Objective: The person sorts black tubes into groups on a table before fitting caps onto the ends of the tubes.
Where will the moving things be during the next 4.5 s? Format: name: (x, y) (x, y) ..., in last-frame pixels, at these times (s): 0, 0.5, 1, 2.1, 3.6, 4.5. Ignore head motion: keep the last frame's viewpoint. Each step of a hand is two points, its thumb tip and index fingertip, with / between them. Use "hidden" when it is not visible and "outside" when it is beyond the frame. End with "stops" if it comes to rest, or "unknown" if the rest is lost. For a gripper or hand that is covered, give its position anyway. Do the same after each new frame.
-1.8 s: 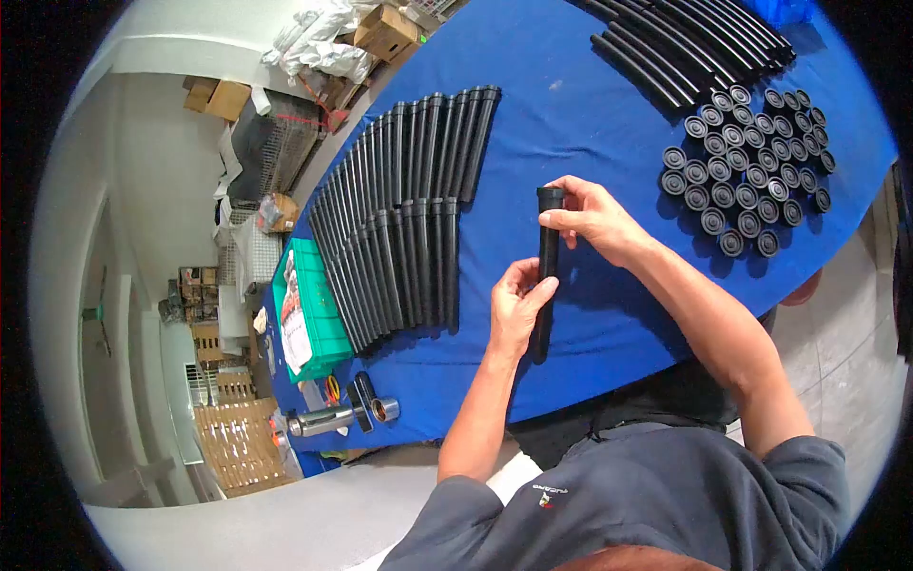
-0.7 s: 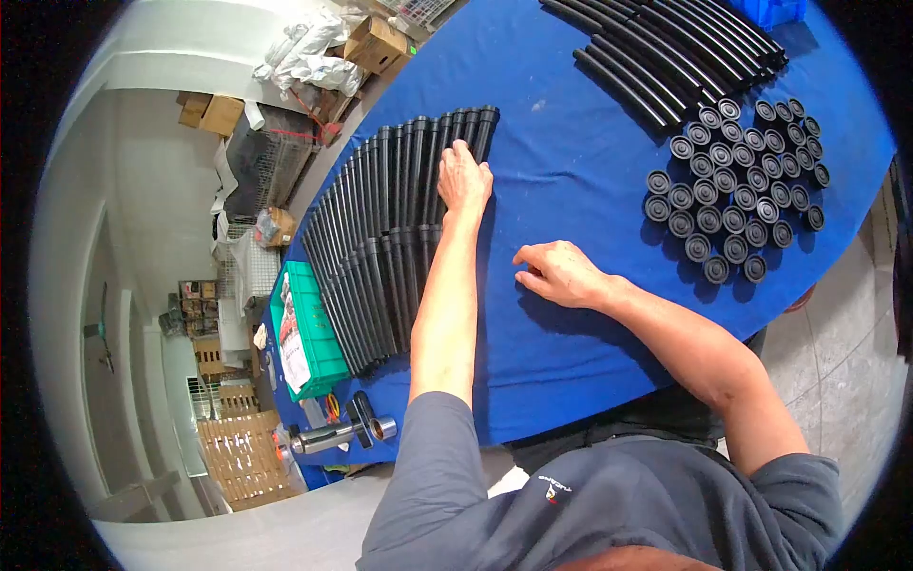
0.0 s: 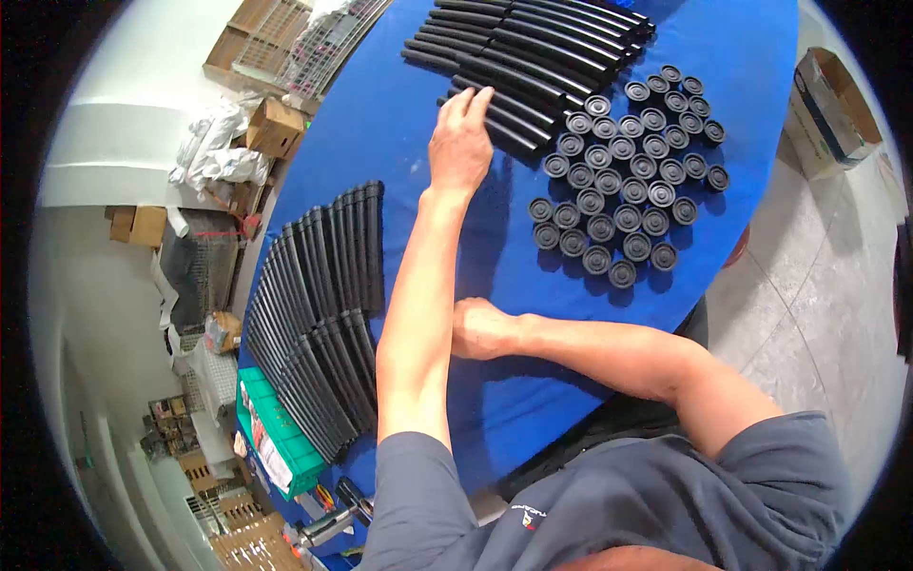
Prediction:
black tube: (494, 131) (491, 132) (451, 149) (471, 159) (442, 186) (429, 280)
bunch of black tubes: (506, 113) (507, 105) (501, 113) (491, 132) (465, 158) (447, 240)
left hand: (478, 118)/(487, 88) (515, 83)/(528, 75) (458, 158)/(472, 144) (516, 127)/(513, 113) (493, 156)/(490, 150) (484, 259)/(462, 223)
right hand: (442, 342)/(438, 334) (437, 340)/(441, 332) (443, 343)/(446, 336) (444, 342)/(443, 335) (445, 357)/(448, 347) (474, 362)/(483, 365)

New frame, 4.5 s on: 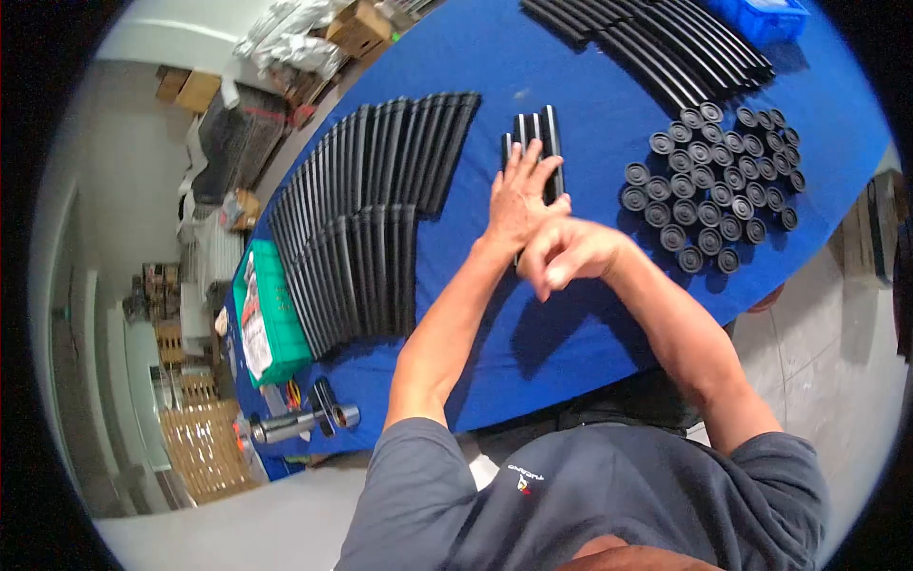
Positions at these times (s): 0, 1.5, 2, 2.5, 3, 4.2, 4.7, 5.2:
black tube: (509, 197) (474, 264) stops
bunch of black tubes: (538, 168) (504, 273) (519, 280) stops
bunch of black tubes: (556, 19) (556, 19) (551, 19) (530, 24) (526, 38) (529, 40) (529, 43) (537, 84)
left hand: (566, 200)/(557, 159) (526, 85)/(518, 65) (589, 16)/(591, 18) (581, 19)/(572, 12) (563, 42)/(555, 34) (566, 47)/(560, 37) (563, 50)/(560, 39) (574, 101)/(566, 85)
right hand: (549, 281)/(546, 293) (502, 229)/(519, 247) (502, 218)/(519, 245) (503, 218)/(511, 244) (501, 213)/(518, 241) (500, 218)/(517, 245) (510, 218)/(521, 238) (582, 192)/(593, 218)

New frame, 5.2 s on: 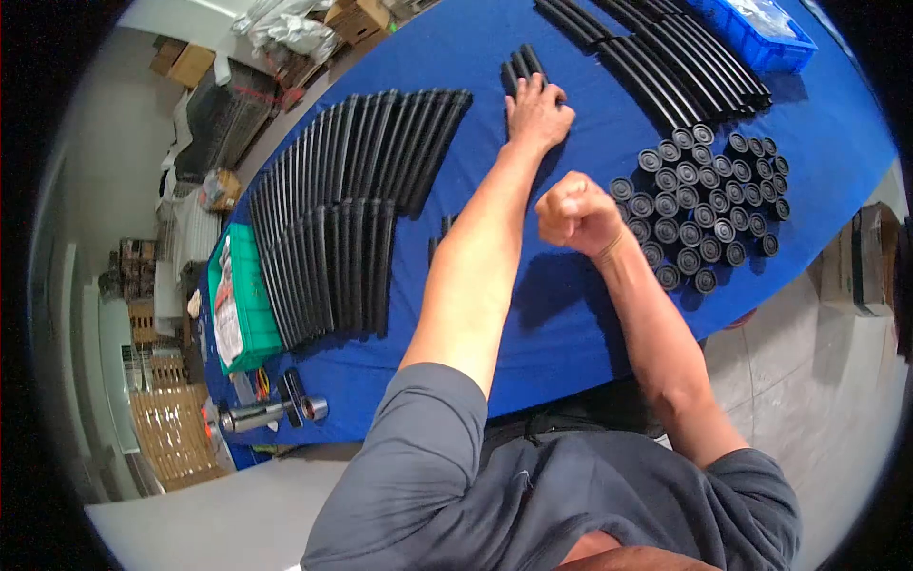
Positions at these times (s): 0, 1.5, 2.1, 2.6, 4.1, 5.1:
black tube: (432, 257) (408, 327) (409, 322) (425, 295) (416, 283) (429, 264)
bunch of black tubes: (449, 228) (458, 294) (458, 293) (479, 267) (501, 229) (501, 229)
bunch of black tubes: (529, 89) (508, 283) (510, 271) (530, 252) (553, 219) (553, 219)
round black cap: hidden hidden hidden hidden (578, 325) (557, 294)
left hand: (566, 110)/(560, 93) (452, 319)/(439, 288) (491, 328)/(478, 289) (509, 316)/(497, 275) (515, 332)/(483, 266) (526, 298)/(500, 239)
right hand: (566, 204)/(575, 230) (517, 288)/(533, 248) (517, 358)/(502, 288) (518, 338)/(501, 292) (576, 345)/(576, 320) (561, 314)/(554, 293)

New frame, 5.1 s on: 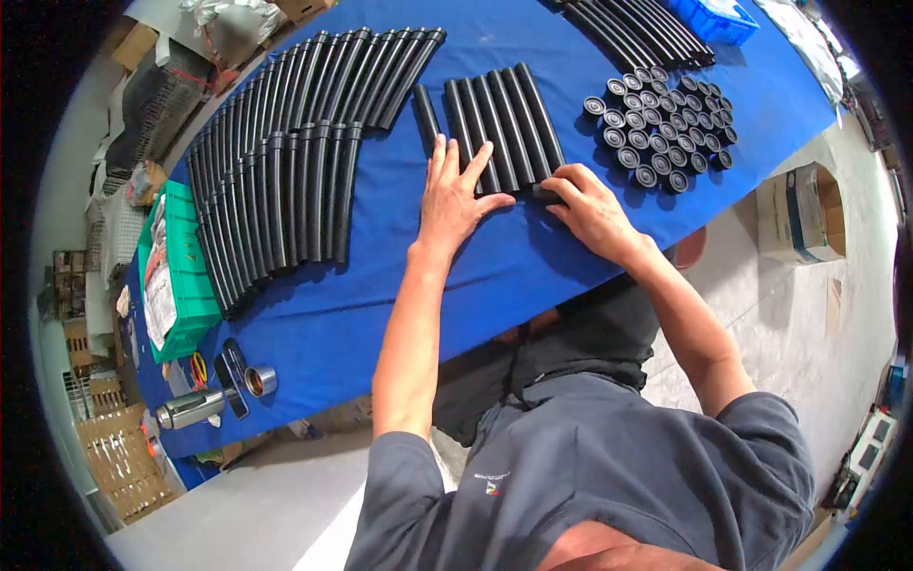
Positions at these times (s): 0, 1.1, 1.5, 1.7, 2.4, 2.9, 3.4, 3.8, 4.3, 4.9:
black tube: (431, 140) (445, 270) (449, 307) (468, 297) (476, 294) (444, 288) (457, 291) (472, 298) stops
round black cap: (546, 193) (573, 215) stops
left hand: (513, 202)/(487, 140) (461, 293)/(471, 279) (447, 322)/(448, 293) (462, 311)/(460, 284) (466, 320)/(452, 294) (427, 295)/(429, 281) (463, 309)/(452, 282) (470, 317)/(467, 291) (473, 315)/(459, 291) (451, 309)/(484, 308)
right hand: (554, 211)/(548, 186) (534, 266)/(515, 249) (489, 324)/(458, 279) (495, 305)/(472, 273) (505, 294)/(485, 267) (495, 303)/(481, 268) (493, 299)/(477, 273) (506, 303)/(483, 268) (499, 301)/(484, 275) (488, 302)/(497, 284)

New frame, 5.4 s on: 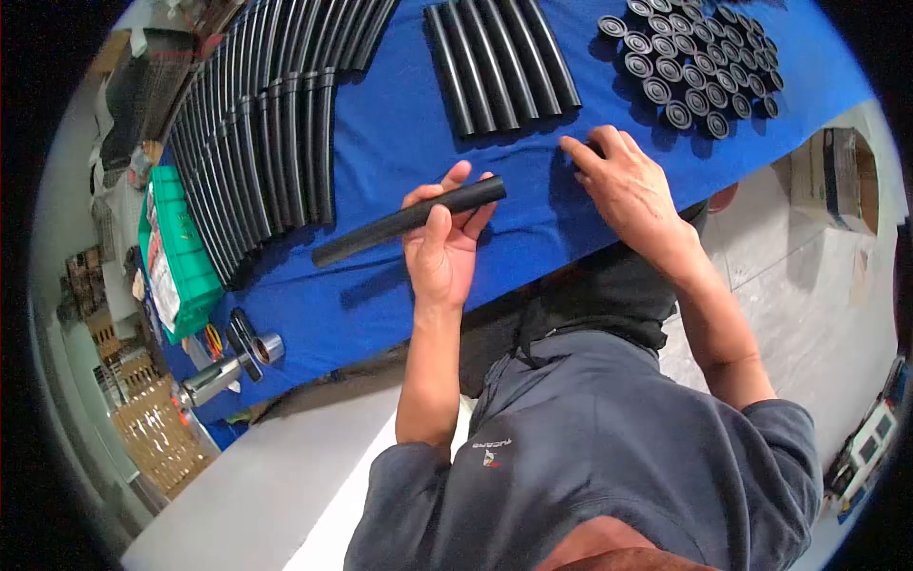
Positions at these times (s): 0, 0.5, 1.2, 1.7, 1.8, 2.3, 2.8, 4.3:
black tube: (409, 220) (411, 220) (412, 217) (408, 218) (418, 222) (416, 232) (391, 245) (363, 247)
round black cap: (591, 148) (515, 190) (519, 198) (515, 199) (521, 200) (509, 214) (472, 210) (429, 215)
left hand: (436, 213)/(432, 185) (452, 213)/(430, 191) (464, 211)/(447, 191) (446, 212)/(436, 187) (407, 227)/(405, 199) (406, 239)/(403, 216) (382, 259)/(372, 239) (364, 263)/(351, 244)
right hand: (586, 180)/(572, 137) (508, 212)/(500, 176) (512, 219)/(506, 183) (508, 221)/(502, 184) (513, 222)/(507, 190) (493, 232)/(484, 202) (458, 234)/(439, 202) (427, 238)/(408, 211)

